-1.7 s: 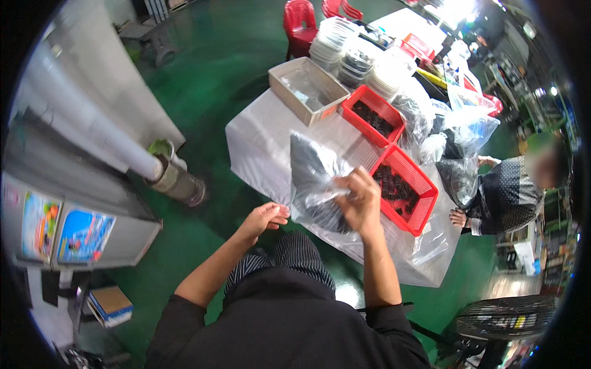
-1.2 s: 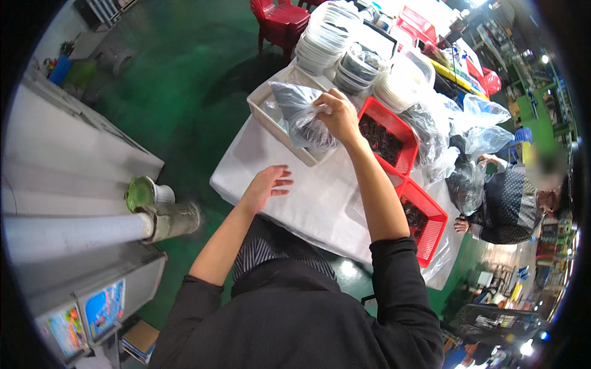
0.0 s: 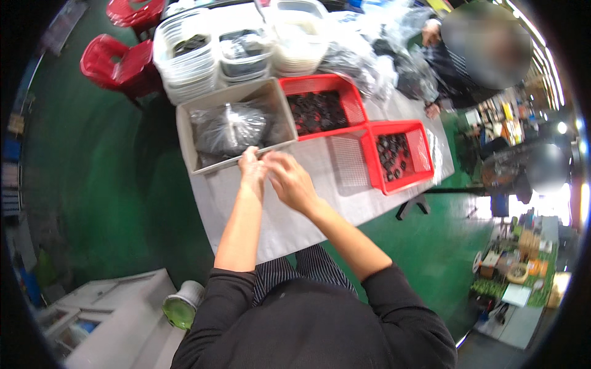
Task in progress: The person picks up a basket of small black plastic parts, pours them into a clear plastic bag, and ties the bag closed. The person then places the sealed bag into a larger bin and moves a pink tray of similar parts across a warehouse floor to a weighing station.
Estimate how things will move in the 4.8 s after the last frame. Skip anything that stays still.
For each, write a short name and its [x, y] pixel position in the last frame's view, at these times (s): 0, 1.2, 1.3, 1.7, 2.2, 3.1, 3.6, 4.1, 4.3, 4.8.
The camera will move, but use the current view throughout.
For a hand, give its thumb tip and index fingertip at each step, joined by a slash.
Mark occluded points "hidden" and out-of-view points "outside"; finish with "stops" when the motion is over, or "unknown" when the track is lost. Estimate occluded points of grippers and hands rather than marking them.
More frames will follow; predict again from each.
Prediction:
tied clear bag of black parts: [231, 129] [244, 129] [246, 128] [237, 105] [216, 98] [189, 109] [212, 110] [239, 125] [238, 130] [207, 149]
empty clear bag with blue label: [220, 157] [220, 157] [220, 157] [220, 157] [251, 145] [247, 117] [276, 65] [254, 71] [244, 76] [231, 107]
left hand: [254, 148]/[255, 144] [241, 129]/[234, 111] [241, 129]/[235, 117] [223, 100]/[218, 96] [199, 87]/[194, 83] [167, 100]/[161, 96] [197, 100]/[190, 96] [231, 113]/[224, 107] [229, 118]/[223, 111] [228, 140]/[228, 127]
right hand: [271, 179]/[265, 166] [293, 142]/[291, 130] [288, 129]/[286, 121] [274, 120]/[275, 120] [274, 138]/[262, 133] [258, 105]/[255, 98] [305, 75]/[299, 66] [267, 72]/[264, 64] [251, 75]/[249, 69] [250, 111]/[247, 102]

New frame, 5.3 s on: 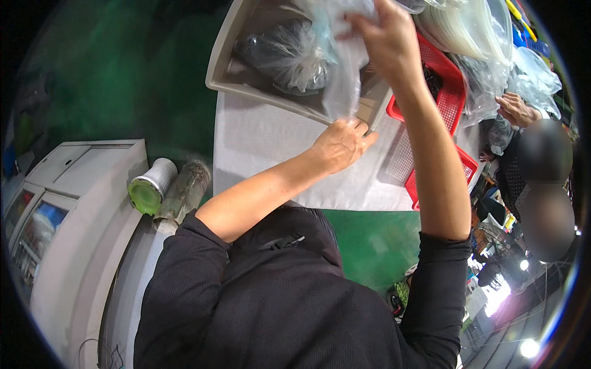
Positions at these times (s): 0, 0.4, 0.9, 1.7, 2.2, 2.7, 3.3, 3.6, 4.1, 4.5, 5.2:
empty clear bag with blue label: [342, 46] [372, 30] [506, 163] [494, 190] [325, 83] [331, 79] [331, 79] [331, 79] [331, 79] [331, 79] hidden
beige plastic bin: [297, 60] [306, 59] [331, 56] [323, 56] [312, 58] [312, 58] [319, 58] [311, 50] [310, 35] stops
left hand: [361, 144]/[374, 133] [361, 149]/[377, 140] [372, 143]/[382, 139] [339, 123]/[347, 108] [265, 51]/[260, 24] [237, 41]/[239, 7] [226, 3]/[231, 12] outside outside [363, 186]/[372, 174] [440, 304]/[441, 306]
right hand: [346, 16]/[348, 0] [392, 23]/outside [524, 155]/[523, 144] [528, 158]/[528, 149] [362, 110]/[368, 91] [345, 118]/[358, 80] [376, 120]/[371, 110] [353, 116]/[356, 99] [359, 101]/[364, 89] [371, 208]/[384, 200] [400, 269]/[399, 267]

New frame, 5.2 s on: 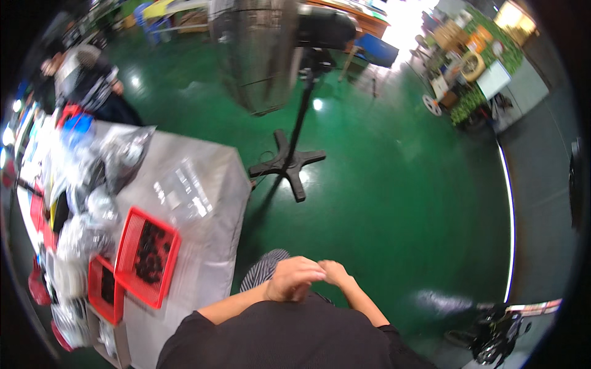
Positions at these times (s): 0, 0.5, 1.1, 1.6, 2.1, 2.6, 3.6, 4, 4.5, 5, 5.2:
left hand: [314, 277]/[320, 274] [392, 95]/[401, 89] [361, 30]/[362, 28] outside outside [130, 10]/[129, 8] [78, 84]/[79, 85] [80, 87]/[80, 92] [78, 88]/[81, 93] [72, 87]/[72, 90] [69, 96]/[72, 101]
right hand: [319, 271]/[318, 269] [394, 153]/[393, 155] [362, 44]/[360, 43] [288, 32]/[289, 34] [189, 18]/[189, 19] [169, 20]/[170, 19] [72, 83]/[74, 85] [75, 81]/[77, 83] [72, 78]/[74, 81] [54, 85]/[53, 88] [55, 102]/[53, 107]

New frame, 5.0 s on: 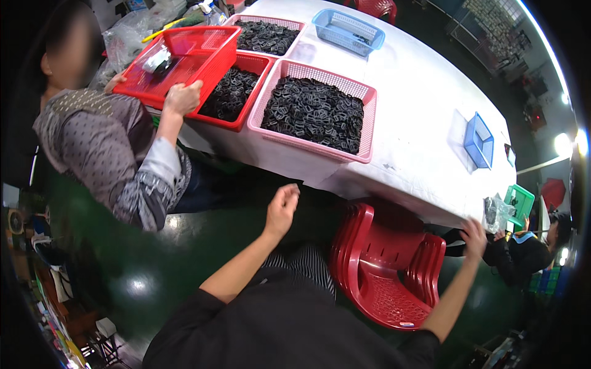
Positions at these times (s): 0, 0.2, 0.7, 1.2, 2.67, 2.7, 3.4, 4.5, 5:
pink tray of black buckles: [314, 113] [314, 113] [326, 130] [368, 149] [295, 109] [295, 109] hidden hidden hidden
pink tray of black buckles: [264, 37] [264, 37] [264, 37] [264, 37] [264, 38] [264, 38] [271, 58] [111, 241] [85, 277]
left hand: [295, 197]/[296, 189] [270, 143]/[264, 146] [287, 163]/[276, 156] [287, 49]/[283, 51] [226, 46]/[220, 46] [228, 43]/[221, 43] [223, 81]/[217, 85] [159, 275]/[162, 277] [119, 300]/[122, 303]
right hand: [472, 224]/[471, 218] [398, 152]/[403, 147] [388, 157]/[386, 148] [426, 149]/[435, 139] [333, 54]/[334, 48] [336, 52]/[338, 46] [337, 34]/[332, 27] [103, 183]/[99, 189] [73, 224]/[71, 227]

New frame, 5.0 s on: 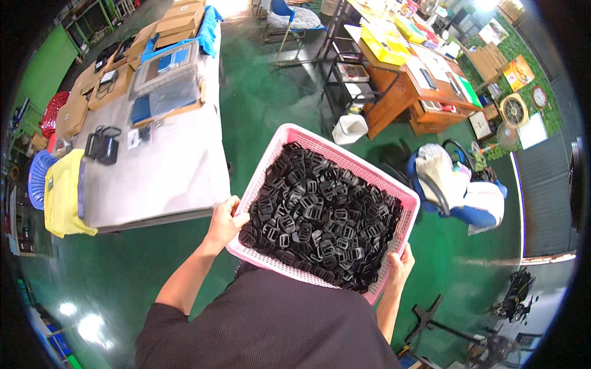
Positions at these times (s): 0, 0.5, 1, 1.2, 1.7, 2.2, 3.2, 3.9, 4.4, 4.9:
pink tray of black buckles: [321, 214] [298, 70] [269, 1] outside outside outside outside outside outside outside
left hand: [245, 216]/[240, 213] [239, 132]/[236, 134] [224, 57]/[223, 58] [210, 46]/[207, 47] [206, 13]/[204, 12] [207, 12]/[206, 12] outside outside outside outside
right hand: [390, 255]/[394, 240] [371, 116]/[367, 106] [328, 35]/[323, 30] [306, 24]/[302, 21] [291, 2]/outside outside outside outside outside outside

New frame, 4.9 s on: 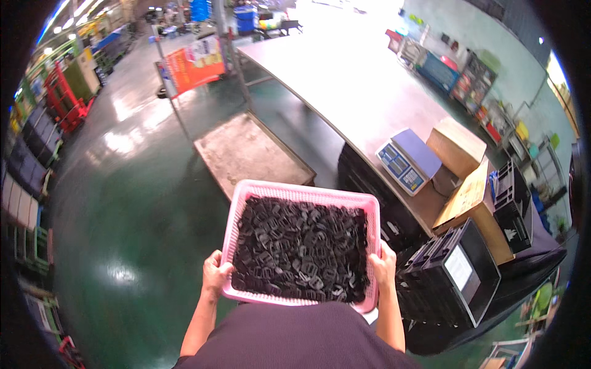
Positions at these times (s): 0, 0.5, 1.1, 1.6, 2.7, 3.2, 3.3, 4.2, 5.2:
pink tray of black buckles: [301, 247] [294, 155] [274, 136] [268, 143] [269, 158] [269, 158] [269, 158] hidden hidden
left hand: [230, 266]/[228, 264] [227, 216]/[227, 214] [248, 221]/[246, 220] [252, 170]/[252, 166] [172, 279]/[176, 279] [147, 308]/[150, 307] [148, 325]/[150, 323] outside unknown
right hand: [373, 255]/[372, 240] [359, 217]/[359, 204] [363, 184]/[369, 177] [349, 232]/[362, 241] [245, 193]/[243, 182] [148, 260]/[149, 261] [133, 265]/[133, 266] [111, 302]/[116, 298] [106, 348]/[106, 348]

